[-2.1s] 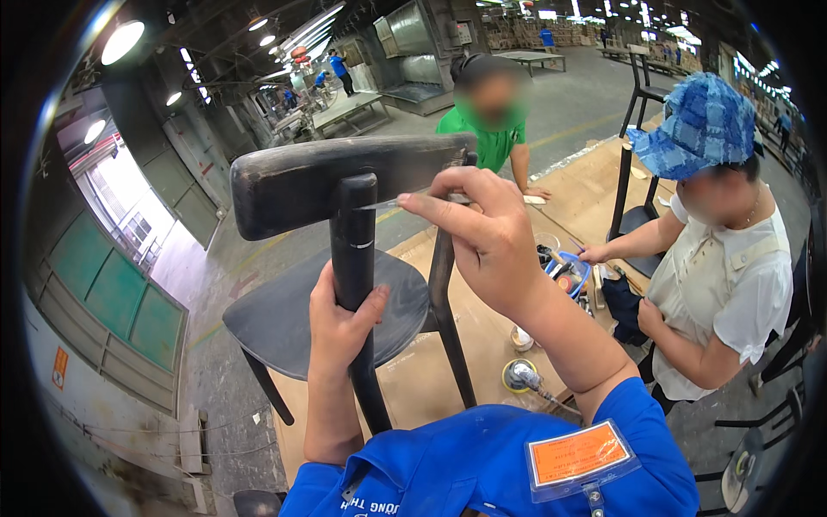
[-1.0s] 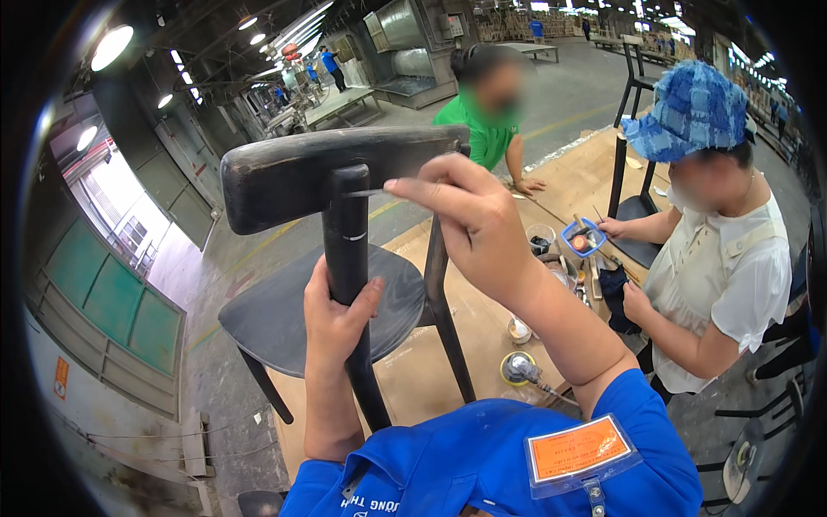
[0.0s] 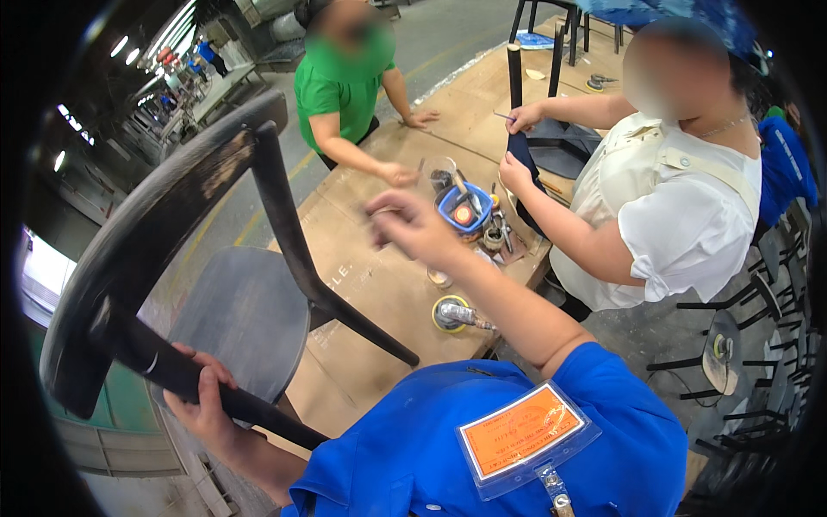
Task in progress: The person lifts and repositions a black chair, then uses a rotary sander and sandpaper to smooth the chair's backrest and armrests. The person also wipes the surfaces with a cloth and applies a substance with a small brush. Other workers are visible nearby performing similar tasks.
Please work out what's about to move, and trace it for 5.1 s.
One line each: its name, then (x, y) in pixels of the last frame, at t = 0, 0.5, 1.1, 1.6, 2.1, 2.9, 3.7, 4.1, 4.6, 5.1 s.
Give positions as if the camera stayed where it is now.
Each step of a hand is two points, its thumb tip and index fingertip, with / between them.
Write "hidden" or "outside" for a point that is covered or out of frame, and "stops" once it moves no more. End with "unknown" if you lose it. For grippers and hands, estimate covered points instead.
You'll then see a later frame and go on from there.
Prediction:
black wooden chair: (239, 317) (251, 302) (259, 285) (255, 282) (252, 289) (230, 305) (256, 297) (256, 296) (249, 287) (237, 291)
thin applicator stick: (420, 271) (472, 272) (455, 259) (473, 272) stops
left hand: (208, 368)/(185, 345) (204, 415)/(176, 384) (203, 401)/(180, 381) (200, 385)/(182, 361) (204, 378)/(179, 348) (208, 353)/(186, 326) (204, 359)/(184, 326) (197, 372)/(172, 340) (199, 387)/(178, 362) (212, 357)/(189, 331)
right hand: (377, 222)/(366, 216) (476, 277)/(478, 275) (462, 264)/(460, 261) (462, 312)/(459, 306) (453, 310)/(451, 306) (403, 333)/(408, 328) (465, 336)/(468, 329) (486, 302)/(487, 301) (488, 273)/(493, 269) (495, 260)/(480, 252)

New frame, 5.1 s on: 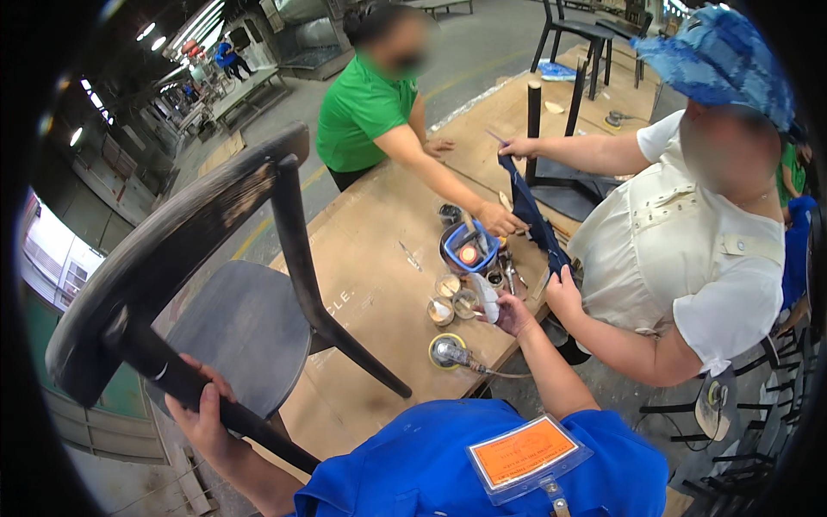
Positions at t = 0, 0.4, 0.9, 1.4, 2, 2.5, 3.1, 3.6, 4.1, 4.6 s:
black wooden chair: (239, 323) (202, 350) (195, 347) (203, 351) (246, 285) (252, 270) (240, 294) (246, 287) (248, 282) (240, 297)
folded white sandpaper: (485, 296) (391, 279) (169, 334) (146, 280) (229, 183) (251, 201) (233, 183) (248, 233) (244, 191) (233, 245)
left hand: (211, 386)/(189, 355) (227, 349)/(207, 323) (225, 353)/(199, 323) (223, 351)/(204, 325) (267, 278)/(247, 258) (276, 262)/(256, 244) (264, 290)/(246, 272) (269, 284)/(251, 266) (271, 283)/(254, 266) (265, 299)/(245, 276)
right hand: (498, 300)/(484, 291) (392, 295)/(388, 255) (203, 331)/(141, 342) (201, 300)/(130, 307) (268, 213)/(204, 199) (286, 210)/(226, 193) (270, 224)/(218, 185) (269, 233)/(218, 209) (269, 227)/(221, 195) (258, 258)/(208, 230)

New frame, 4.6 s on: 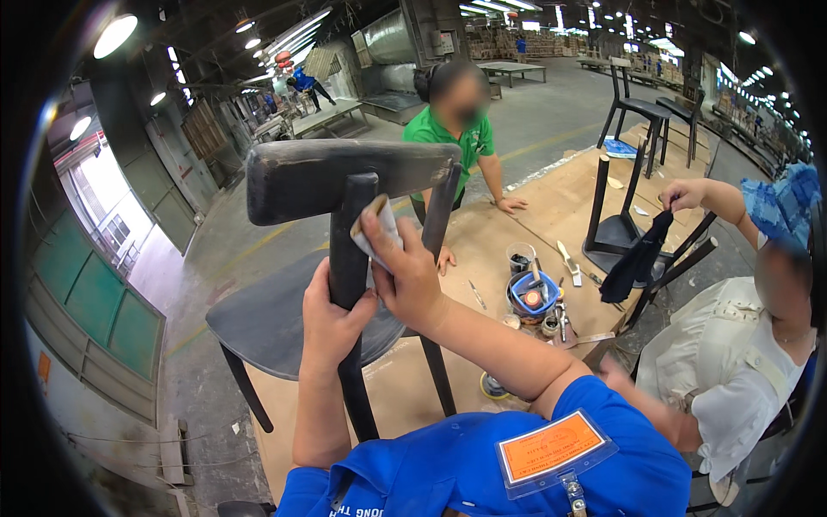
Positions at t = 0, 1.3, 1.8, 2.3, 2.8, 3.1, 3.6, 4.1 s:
black wooden chair: (346, 284) (285, 384) (259, 397) (267, 359) (266, 364) (249, 356) (267, 330) (286, 293)
folded white sandpaper: (376, 229) (372, 328) (338, 328) (339, 338) (364, 373) (442, 394) (512, 402) (536, 388)
left hand: (373, 291)/(356, 267) (279, 467)/(248, 457) (257, 460)/(222, 453) (191, 375)/(182, 366) (160, 377)/(158, 380) (126, 403)/(107, 376) (146, 293)/(139, 286) (226, 178)/(196, 187)
right hand: (382, 252)/(364, 206) (366, 310)/(358, 287) (329, 316)/(321, 291) (329, 349)/(333, 283) (372, 390)/(356, 363) (445, 410)/(434, 384) (514, 419)/(512, 398) (533, 404)/(533, 385)

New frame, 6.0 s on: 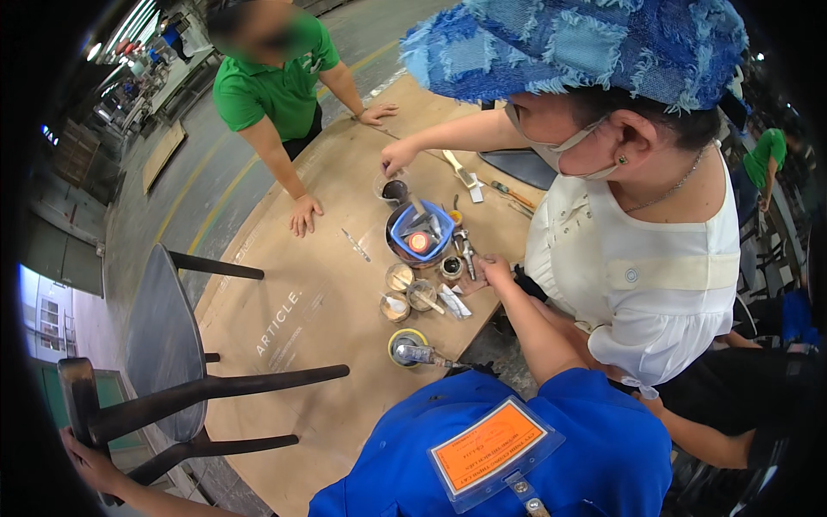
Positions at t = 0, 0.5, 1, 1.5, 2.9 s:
right hand: (478, 259)/(485, 255) (501, 248)/(502, 250) (451, 242)/(452, 235) (396, 231)/(395, 223) (422, 379)/(417, 370)

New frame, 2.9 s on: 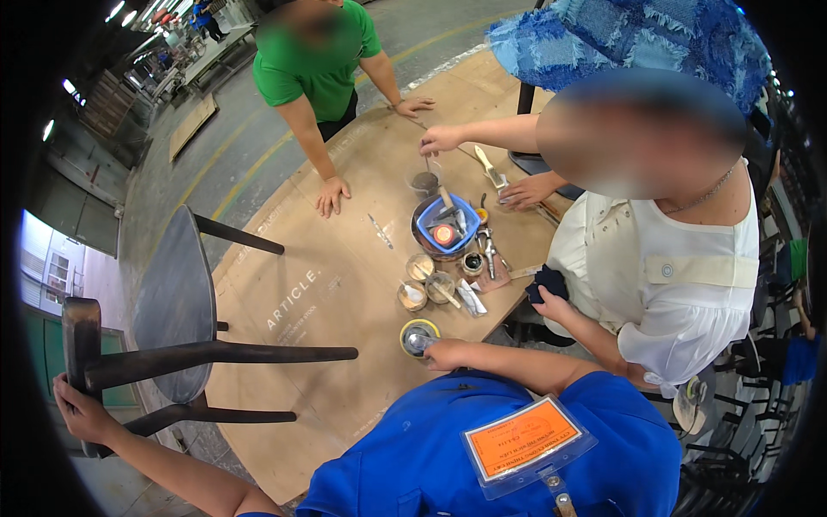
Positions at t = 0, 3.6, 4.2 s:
right hand: (430, 370)/(427, 360) (484, 200)/(483, 202) (503, 128)/(503, 129)

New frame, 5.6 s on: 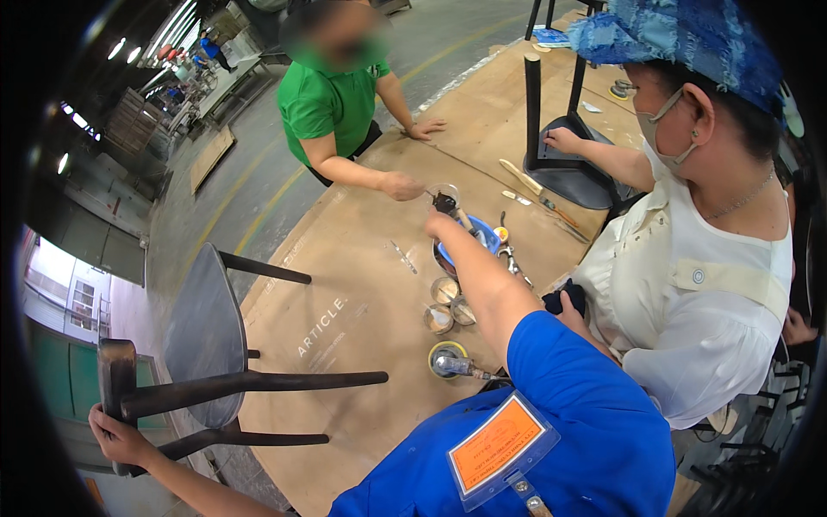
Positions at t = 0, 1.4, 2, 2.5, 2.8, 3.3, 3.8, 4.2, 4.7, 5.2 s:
black wooden chair: (209, 355) (210, 364) (208, 447) outside hidden outside outside outside outside outside
left hand: (94, 412)/(97, 404) (97, 400)/(92, 393) (133, 482)/(126, 473) outside unknown
right hand: (434, 230)/(435, 207) (431, 365)/(422, 348) (384, 413)/(370, 393) outside outside outside (412, 516)/(363, 501) (439, 355)/(425, 335) (448, 343)/(427, 322) (453, 349)/(446, 323)

